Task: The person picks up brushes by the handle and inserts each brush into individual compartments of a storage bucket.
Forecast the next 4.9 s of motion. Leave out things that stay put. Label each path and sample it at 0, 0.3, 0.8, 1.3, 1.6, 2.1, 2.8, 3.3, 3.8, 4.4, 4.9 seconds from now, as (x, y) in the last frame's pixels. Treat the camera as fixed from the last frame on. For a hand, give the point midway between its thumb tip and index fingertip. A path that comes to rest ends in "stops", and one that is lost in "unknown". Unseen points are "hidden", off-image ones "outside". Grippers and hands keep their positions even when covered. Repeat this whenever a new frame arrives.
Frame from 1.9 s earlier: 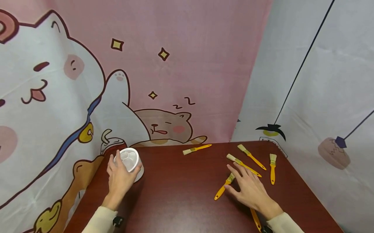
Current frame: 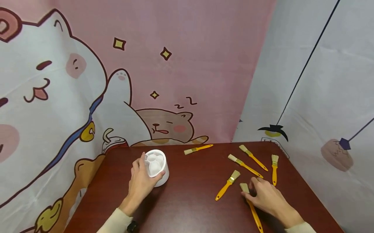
white compartmented storage bucket: (156, 168) (165, 169) (174, 170) (182, 172) stops
yellow-handled paintbrush: (252, 208) (252, 208) (251, 207) (252, 206) (252, 205) (253, 198) (253, 192) (251, 189) (243, 182) (231, 176) (220, 171)
left hand: (157, 163) (167, 164) (176, 166) (184, 168) stops
right hand: (250, 194) (253, 197) (251, 198) (251, 199) (252, 198) (251, 195) (249, 192) (247, 188) (240, 179) (228, 174) (219, 170)

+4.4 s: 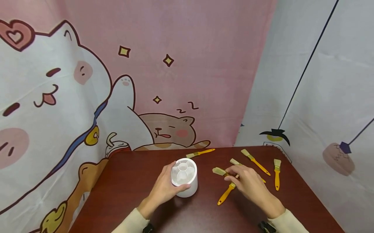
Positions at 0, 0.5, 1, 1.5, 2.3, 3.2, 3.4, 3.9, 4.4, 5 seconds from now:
yellow-handled paintbrush: (231, 177) (220, 172) (213, 170) (207, 169) (197, 169) (192, 174) (190, 175) stops
right hand: (229, 178) (220, 173) (214, 170) (209, 169) (200, 168) (194, 173) (194, 175) (194, 177) (195, 177) (202, 179)

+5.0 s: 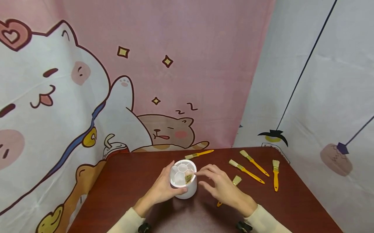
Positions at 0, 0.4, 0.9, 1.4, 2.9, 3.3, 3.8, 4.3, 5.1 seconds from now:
yellow-handled paintbrush: (188, 179) (188, 179) (188, 179) (185, 179) (180, 180) (179, 180) (176, 180) (174, 179) (173, 178)
yellow-handled paintbrush: (230, 190) (230, 190) (230, 190) (230, 190) (230, 190) (226, 183) (226, 185) (238, 191) (243, 190)
right hand: (201, 180) (211, 179) (218, 179) (225, 179) (237, 186) (233, 186) (232, 187) (235, 187) (237, 183)

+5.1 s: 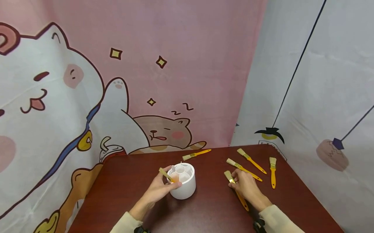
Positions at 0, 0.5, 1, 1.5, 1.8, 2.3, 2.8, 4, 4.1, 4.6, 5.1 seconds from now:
yellow-handled paintbrush: (237, 191) (236, 190) (236, 186) (235, 185) (233, 183) (228, 181) (223, 181) (204, 176) (202, 175) (194, 173) (188, 173)
right hand: (235, 182) (234, 183) (234, 184) (233, 183) (232, 181) (227, 180) (222, 180) (205, 176) (203, 176) (197, 172) (191, 169)

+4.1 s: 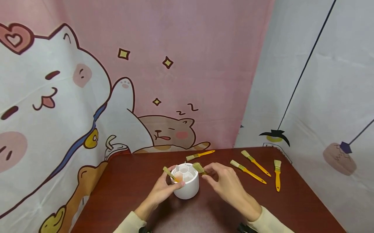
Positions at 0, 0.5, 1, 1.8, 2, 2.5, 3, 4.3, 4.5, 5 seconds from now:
yellow-handled paintbrush: (206, 175) (198, 173) (193, 173) (187, 176) (187, 177) (186, 178) (184, 180) (173, 169) stops
right hand: (207, 176) (201, 172) (195, 169) (191, 173) (192, 176) (191, 182) (191, 180) (209, 154) (209, 154) (206, 155)

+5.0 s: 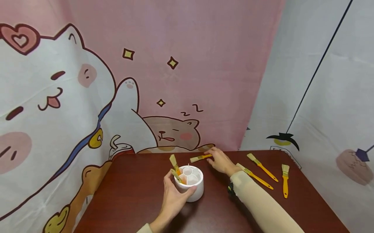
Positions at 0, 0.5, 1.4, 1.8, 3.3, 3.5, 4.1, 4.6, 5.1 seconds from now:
yellow-handled paintbrush: (204, 157) (204, 156) (210, 166) (211, 164) (212, 168) (211, 168) (208, 171) (202, 173) (198, 173)
right hand: (210, 157) (207, 159) (212, 166) (213, 164) (213, 166) (213, 166) (209, 169) (203, 170) (198, 169)

